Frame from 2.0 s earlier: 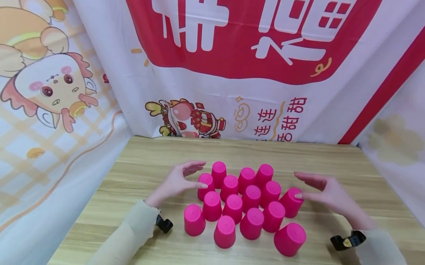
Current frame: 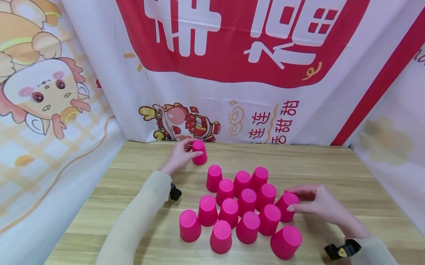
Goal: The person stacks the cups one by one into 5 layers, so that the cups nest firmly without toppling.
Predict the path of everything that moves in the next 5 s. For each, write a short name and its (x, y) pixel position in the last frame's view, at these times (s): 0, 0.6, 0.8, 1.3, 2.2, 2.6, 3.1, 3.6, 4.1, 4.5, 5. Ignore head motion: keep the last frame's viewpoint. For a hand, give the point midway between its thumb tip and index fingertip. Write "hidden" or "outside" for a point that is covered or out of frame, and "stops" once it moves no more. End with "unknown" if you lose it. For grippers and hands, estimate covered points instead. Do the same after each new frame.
pink plastic cup: (286, 206) (286, 206) (286, 206) (286, 206) (280, 147) (263, 134) (241, 131) (224, 142) (219, 150) (218, 152) (216, 152)
left hand: (197, 145) (195, 142) (196, 141) (213, 169) (213, 171) stops
right hand: (284, 198) (284, 198) (284, 198) (284, 197) (283, 138) (264, 125) (243, 124) (225, 136) (218, 143) (215, 146) (211, 146)

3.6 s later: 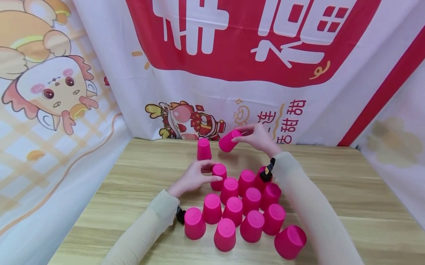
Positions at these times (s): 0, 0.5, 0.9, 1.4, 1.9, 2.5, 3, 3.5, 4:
pink plastic cup: (230, 141) (224, 148) (223, 151) (221, 151) (218, 150) (222, 154) stops
right hand: (231, 135) (223, 142) (220, 144) (216, 145) (216, 143) (236, 129) (258, 146) (263, 167) (261, 169)

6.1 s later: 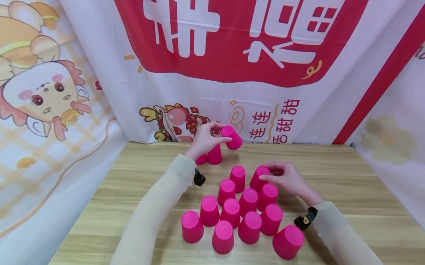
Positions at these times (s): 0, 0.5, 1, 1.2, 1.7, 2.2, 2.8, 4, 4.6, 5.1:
pink plastic cup: (231, 138) (231, 152) stops
pink plastic cup: (260, 177) (259, 177) (260, 178) (260, 177) (259, 177) (260, 177) (260, 177) (258, 175) (255, 160) (247, 153)
left hand: (225, 132) (227, 145) (227, 146) (227, 146) (223, 142) (221, 151) (224, 175) (227, 185) stops
right hand: (257, 171) (257, 171) (257, 171) (257, 171) (257, 171) (257, 171) (257, 171) (256, 170) (252, 153) (245, 148)

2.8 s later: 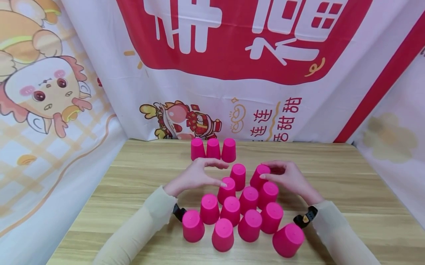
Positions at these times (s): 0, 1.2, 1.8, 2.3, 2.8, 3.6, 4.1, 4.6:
pink plastic cup: (260, 176) (259, 174) (256, 158) (248, 152) (245, 151) stops
left hand: (224, 173) (227, 183) stops
right hand: (258, 170) (257, 168) (253, 152) (246, 146) (242, 144) (250, 141) (264, 148) (268, 171)

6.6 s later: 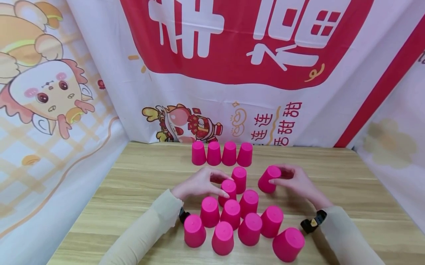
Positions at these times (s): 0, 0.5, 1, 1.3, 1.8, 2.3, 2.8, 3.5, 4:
pink plastic cup: (269, 179) (264, 167) (263, 157) stops
pink plastic cup: (228, 191) (228, 191) (228, 191) (228, 191) (228, 191) (228, 191) (227, 189) (213, 155) (207, 134)
left hand: (228, 186) (228, 186) (227, 186) (228, 186) (228, 186) (228, 186) (226, 182) (210, 148) (205, 126)
right hand: (267, 173) (261, 160) (259, 151) (258, 150) (258, 151) (264, 146) (270, 156) (264, 181) (262, 191)

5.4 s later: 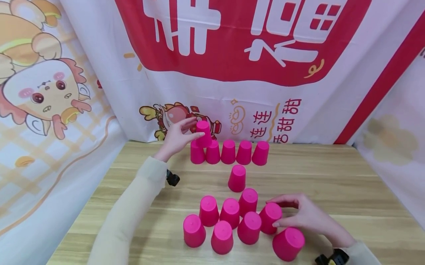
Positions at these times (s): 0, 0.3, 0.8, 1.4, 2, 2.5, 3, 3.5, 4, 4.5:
pink plastic cup: (270, 218) (270, 215) (274, 200) (269, 169) (264, 139) (258, 134) stops
pink plastic cup: (209, 211) (209, 211) (209, 211) (209, 211) (209, 211) (209, 210) (208, 210) (208, 209) (205, 187) (211, 173)
left hand: (197, 124) (194, 129) (198, 152) (201, 174) (209, 195) (210, 203) (209, 202) (208, 201) (205, 180) (208, 166)
right hand: (267, 211) (268, 209) (274, 192) (271, 163) (265, 131) (256, 125) (253, 126) (256, 125) (263, 125) (257, 142)

